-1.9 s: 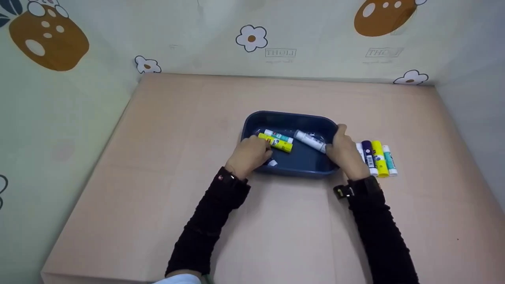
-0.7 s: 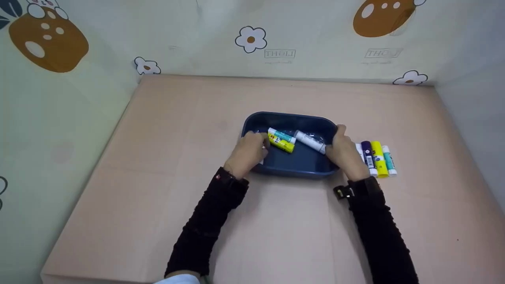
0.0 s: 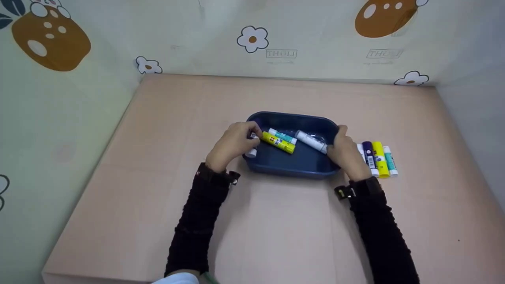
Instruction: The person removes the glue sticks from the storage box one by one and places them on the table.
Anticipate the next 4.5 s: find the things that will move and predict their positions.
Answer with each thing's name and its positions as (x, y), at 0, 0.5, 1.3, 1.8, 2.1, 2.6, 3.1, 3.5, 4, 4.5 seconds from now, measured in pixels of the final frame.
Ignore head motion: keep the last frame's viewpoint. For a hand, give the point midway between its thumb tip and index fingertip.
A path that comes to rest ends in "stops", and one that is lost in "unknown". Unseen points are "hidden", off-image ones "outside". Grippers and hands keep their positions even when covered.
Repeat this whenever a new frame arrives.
dark purple glue stick: (254, 140) (239, 139) (205, 146) stops
left hand: (256, 141) (240, 142) (204, 150) (203, 151) (203, 146) (214, 130) (251, 129) (272, 140) (270, 145) (264, 148)

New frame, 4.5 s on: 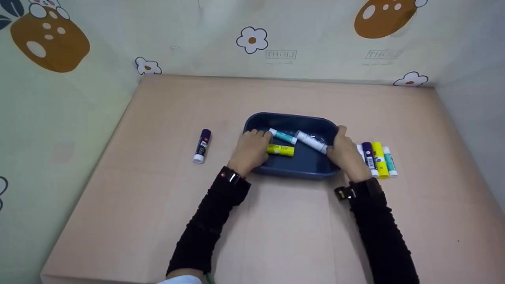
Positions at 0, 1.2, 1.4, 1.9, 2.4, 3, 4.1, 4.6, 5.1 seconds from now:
yellow glue stick: (277, 149) (266, 142) (261, 136) (244, 128) (221, 131) (211, 141) (230, 140) (221, 132) (217, 149)
left hand: (263, 148) (262, 139) (256, 134) (237, 123) (216, 125) (209, 133) (224, 138) (217, 132) (261, 135)

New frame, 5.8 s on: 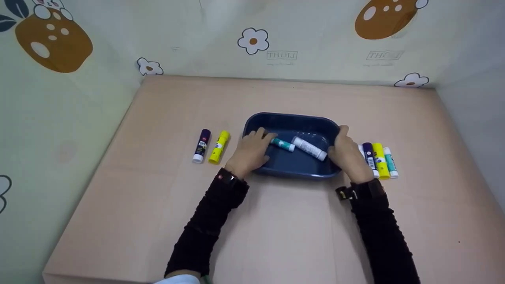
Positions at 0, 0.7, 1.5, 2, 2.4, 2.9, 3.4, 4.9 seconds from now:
teal and white glue stick: (282, 144) (276, 160) (263, 134) (232, 121) (231, 139) (234, 142) (229, 140) (220, 144)
left hand: (269, 148) (264, 158) (258, 133) (228, 117) (234, 129) (229, 138) (223, 141) (268, 143)

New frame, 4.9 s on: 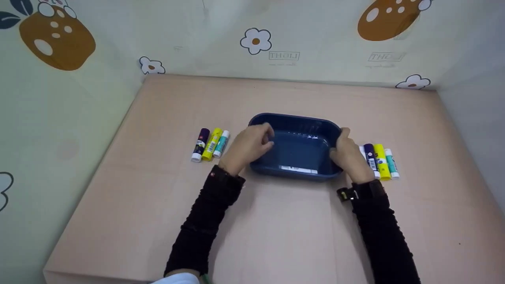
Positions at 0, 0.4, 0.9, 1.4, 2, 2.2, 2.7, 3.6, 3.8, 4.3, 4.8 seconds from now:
white glue stick: (298, 169) (298, 169) (298, 169) (298, 169) (299, 169) (299, 169) (301, 169) (278, 151) (271, 149) (253, 135) (237, 133)
left hand: (269, 143) (278, 161) (280, 167) (280, 167) (279, 166) (280, 166) (283, 168) (267, 148) (264, 144) (245, 127) (231, 121)

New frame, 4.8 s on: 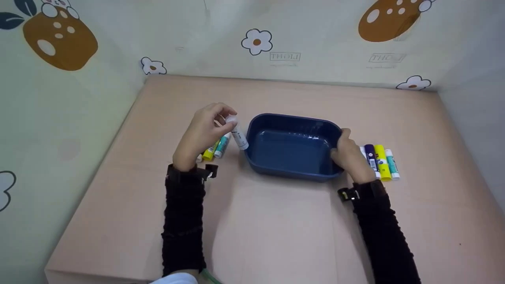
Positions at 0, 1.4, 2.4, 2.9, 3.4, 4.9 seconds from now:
white glue stick: (238, 133) (236, 150) (237, 148) (233, 137) hidden hidden
dark blue plastic storage box: (294, 148) (294, 148) (294, 148) (294, 148) (295, 146) (295, 131)
left hand: (232, 121) (238, 137) (230, 143) (227, 140) (241, 138) (245, 141)

